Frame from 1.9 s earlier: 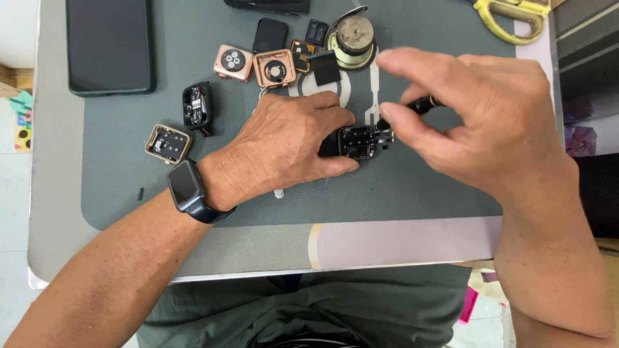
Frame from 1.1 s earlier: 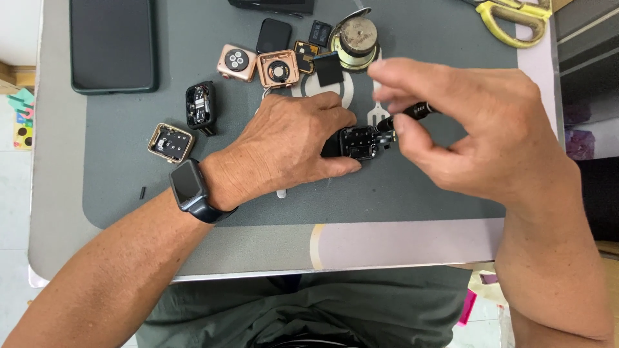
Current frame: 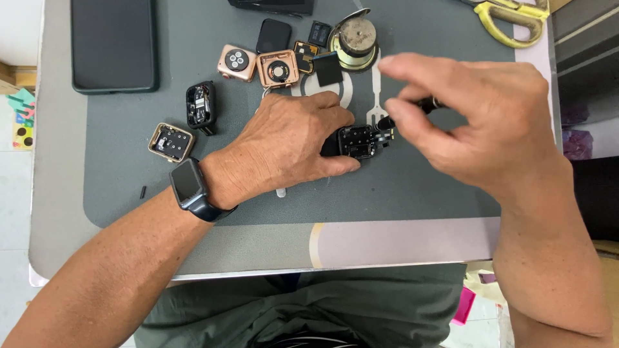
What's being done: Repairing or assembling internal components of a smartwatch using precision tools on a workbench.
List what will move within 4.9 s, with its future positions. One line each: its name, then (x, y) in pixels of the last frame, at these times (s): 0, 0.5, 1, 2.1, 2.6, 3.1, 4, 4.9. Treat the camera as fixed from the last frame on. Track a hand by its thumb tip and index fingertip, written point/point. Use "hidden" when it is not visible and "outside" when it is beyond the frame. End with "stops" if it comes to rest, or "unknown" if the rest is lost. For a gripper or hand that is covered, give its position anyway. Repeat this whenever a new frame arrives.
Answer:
right hand: (400, 86)/(392, 69) (395, 94)/(378, 80) (406, 101)/(382, 67) (392, 109)/(390, 45) (398, 88)/(390, 53) (385, 97)/(383, 76) (397, 98)/(384, 78) (405, 104)/(383, 68)

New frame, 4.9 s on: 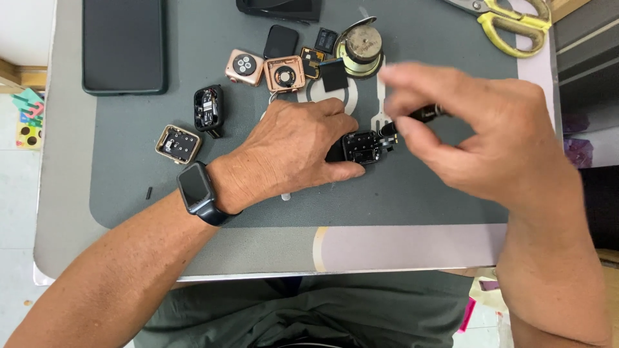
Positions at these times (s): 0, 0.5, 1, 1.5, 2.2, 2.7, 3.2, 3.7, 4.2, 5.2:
black precision screwdriver: (419, 116) (422, 119) (406, 130) (424, 121) (427, 118) (408, 128) (423, 121) (411, 128) (422, 126) (414, 125)
right hand: (410, 111)/(390, 75) (395, 98)/(395, 82) (412, 125)/(374, 98) (402, 95)/(399, 83) (406, 91)/(399, 82) (413, 119)/(378, 92) (411, 95)/(393, 84) (408, 117)/(382, 96) (405, 95)/(396, 92) (409, 109)/(385, 92)

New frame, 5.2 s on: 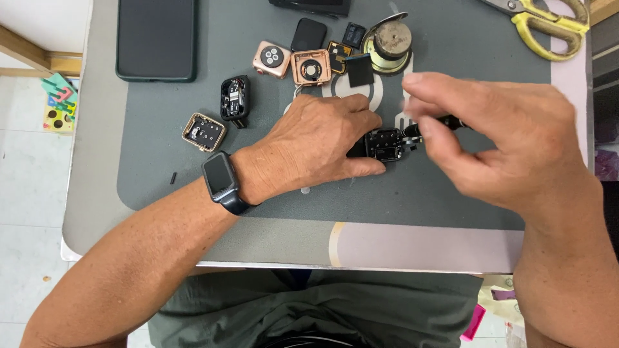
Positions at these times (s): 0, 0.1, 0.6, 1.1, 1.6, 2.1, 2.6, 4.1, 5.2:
right hand: (437, 106)/(415, 87) (431, 91)/(426, 86) (442, 101)/(420, 80) (435, 98)/(415, 97) (442, 111)/(420, 77) (430, 91)/(423, 83) (447, 112)/(422, 73) (441, 114)/(419, 68) (424, 107)/(412, 82)

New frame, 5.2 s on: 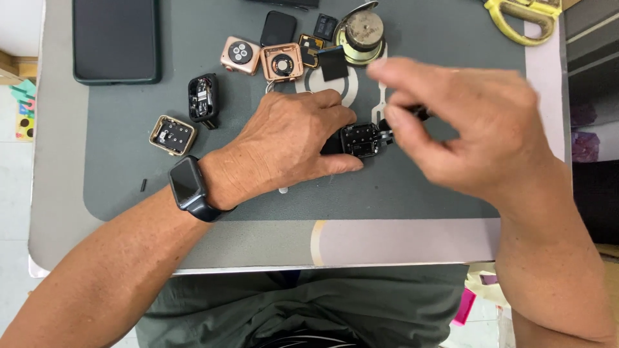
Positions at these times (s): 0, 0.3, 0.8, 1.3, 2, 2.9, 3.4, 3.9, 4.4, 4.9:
black precision screwdriver: (414, 114) (408, 116) (424, 105) (417, 106) (424, 106) (415, 112) (425, 104) (414, 108) (416, 110) (424, 123)
left hand: (357, 166)/(347, 121) (355, 165)/(346, 122) (356, 166)/(349, 120) (355, 161)/(338, 132) (361, 169)/(350, 124) (364, 164)/(348, 129) (364, 161)/(351, 130) (363, 162)/(343, 134) (364, 165)/(345, 136) (363, 171)/(358, 121)
right hand: (395, 98)/(379, 72) (398, 106)/(375, 78) (417, 83)/(394, 55) (396, 85)/(391, 52) (401, 83)/(394, 56) (414, 101)/(382, 67) (415, 91)/(392, 53) (397, 95)/(382, 61) (405, 104)/(384, 59) (405, 112)/(400, 94)

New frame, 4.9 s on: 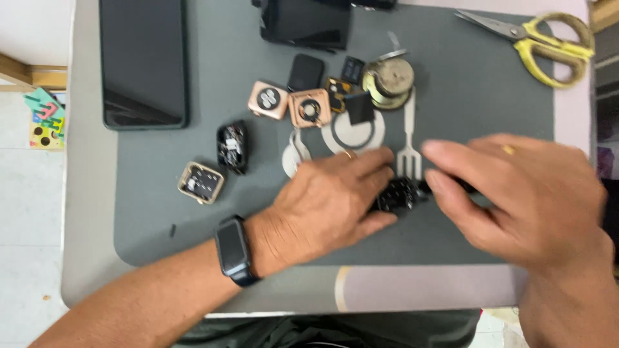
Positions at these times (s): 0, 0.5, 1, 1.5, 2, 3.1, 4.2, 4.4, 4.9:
black precision screwdriver: (457, 185) (431, 172) (439, 164) (447, 156) (456, 147) (456, 173) (452, 158) (462, 152) (449, 166)
opened black smartwatch body: (396, 194) (393, 190) (394, 186) (394, 184) (391, 179) (386, 182) stops
left hand: (390, 221)/(387, 172) (389, 212)/(388, 168) (391, 204)/(386, 164) (393, 200)/(395, 148) (384, 197)/(383, 155) (380, 202)/(382, 160) (388, 201)/(369, 171) (385, 200)/(369, 166) (381, 202)/(377, 163)
right hand: (437, 171)/(432, 151) (456, 177)/(443, 146) (448, 178)/(434, 178) (436, 139)/(424, 127) (435, 119)/(419, 114) (449, 155)/(430, 123) (451, 149)/(447, 99) (453, 125)/(450, 92) (446, 158)/(440, 110)

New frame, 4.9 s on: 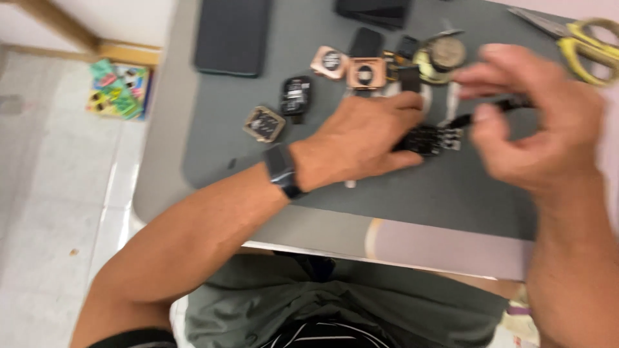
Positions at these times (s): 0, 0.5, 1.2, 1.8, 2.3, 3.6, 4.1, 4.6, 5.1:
right hand: (488, 106)/(490, 53) (477, 89)/(479, 58) (484, 83)/(482, 61) (485, 99)/(481, 54) (475, 92)/(496, 41) (471, 95)/(504, 36) (477, 91)/(480, 58) (481, 114)/(465, 68) (473, 93)/(492, 47)

